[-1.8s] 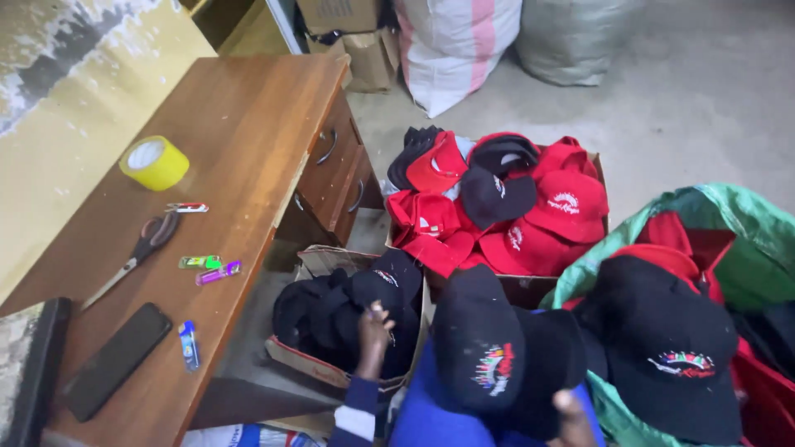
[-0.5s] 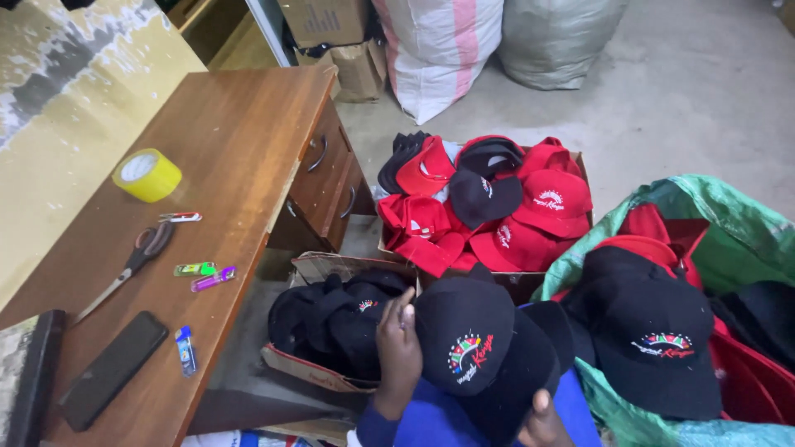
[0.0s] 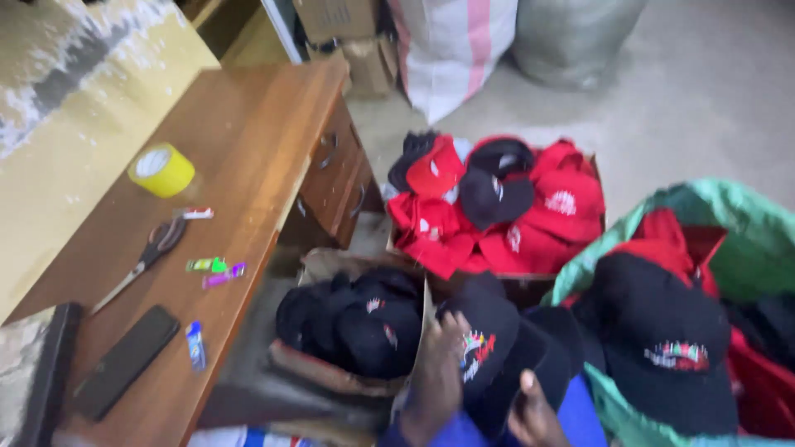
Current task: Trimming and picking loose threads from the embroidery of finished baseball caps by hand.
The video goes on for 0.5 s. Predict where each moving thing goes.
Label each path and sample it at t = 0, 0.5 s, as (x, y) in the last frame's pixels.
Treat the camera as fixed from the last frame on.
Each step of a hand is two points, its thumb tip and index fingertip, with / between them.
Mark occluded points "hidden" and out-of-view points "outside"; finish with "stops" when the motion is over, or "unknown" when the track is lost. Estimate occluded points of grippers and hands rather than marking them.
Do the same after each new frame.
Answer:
purple thread snips: (442, 342) (477, 369)
left hand: (474, 367)/(479, 344) (478, 399)/(489, 374)

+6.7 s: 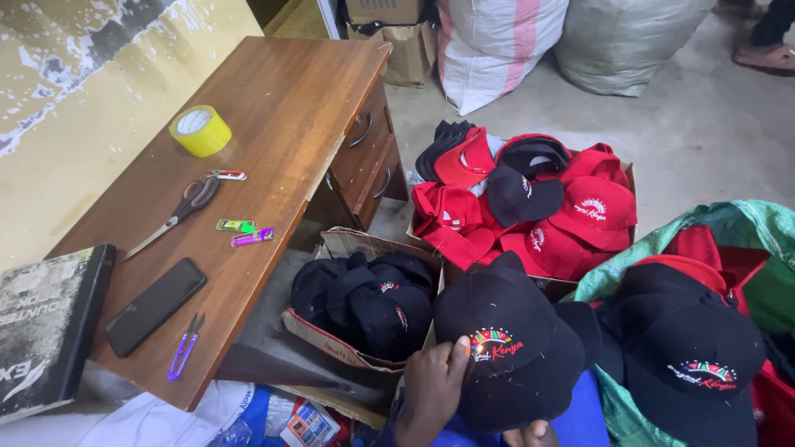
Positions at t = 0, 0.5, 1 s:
left hand: (463, 343)/(452, 370) (469, 348)/(456, 378) (474, 396)/(481, 372)

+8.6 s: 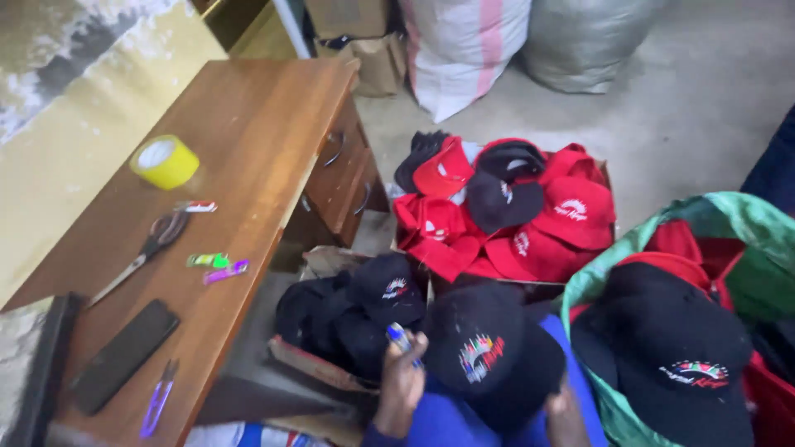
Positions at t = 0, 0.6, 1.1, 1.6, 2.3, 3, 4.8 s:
black embroidered cap: (491, 350) (356, 290) (356, 312) stops
black embroidered cap: hidden hidden hidden hidden (507, 358) (539, 399) hidden
blue lighter: (400, 340) (320, 326) (472, 316) (457, 317) (429, 319) (483, 341) (219, 320)
left hand: (417, 337)/(411, 334) (337, 316)/(324, 318) (481, 331)/(478, 308) (479, 339)/(491, 326) (445, 338)/(444, 333) (503, 365)/(492, 342) (221, 338)/(205, 315)
right hand: (551, 388)/(551, 359) (517, 371)/(523, 351) (515, 400)/(513, 398) (513, 423)/(513, 424) (620, 401)/(590, 371) (590, 429)/(605, 418) unknown

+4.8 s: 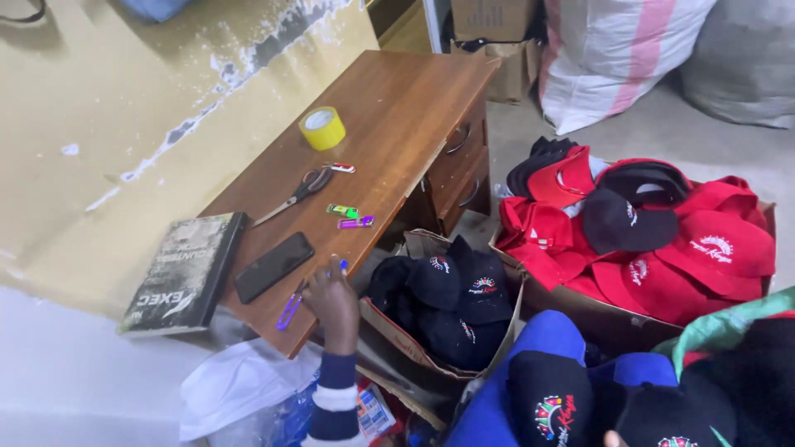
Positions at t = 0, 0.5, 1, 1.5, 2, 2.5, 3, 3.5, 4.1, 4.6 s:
purple thread snips: (292, 307) (299, 294) (542, 414) (547, 412) (545, 411) (546, 410) (550, 411) (552, 412) (553, 416) (558, 410)
left hand: (343, 278)/(336, 256) (310, 338)/(314, 337) (546, 420)/(559, 387) (555, 426)/(568, 397) (554, 417)/(567, 398) (549, 410)/(565, 393) (551, 409)/(564, 395) (556, 419)/(565, 397) stops

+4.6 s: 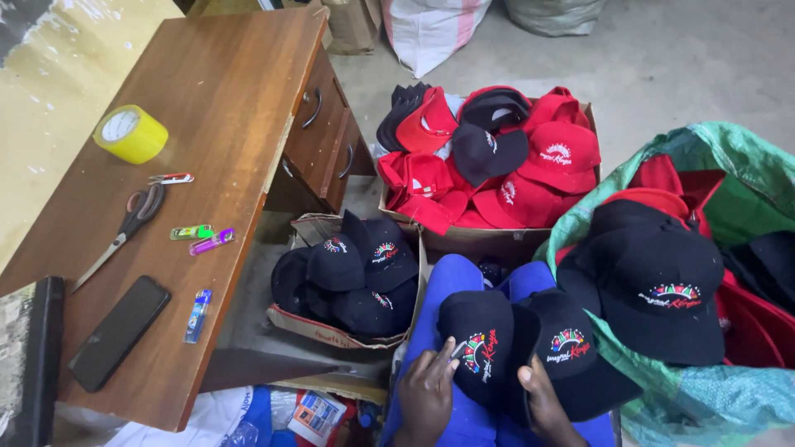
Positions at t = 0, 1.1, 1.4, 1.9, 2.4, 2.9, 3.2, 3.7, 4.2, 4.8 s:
left hand: (453, 365)/(454, 342) (455, 361)/(460, 338) (449, 359)/(459, 339) (450, 358)/(457, 335) (446, 354)/(462, 335) (447, 350)/(463, 333) (443, 347)/(458, 332) (445, 349)/(461, 333) stops
right hand: (520, 370)/(510, 344) (529, 370)/(512, 345) (526, 374)/(513, 345) (520, 378)/(509, 345) (518, 384)/(508, 341) (519, 384)/(510, 338) (517, 385)/(509, 340) (514, 387)/(506, 342) stops

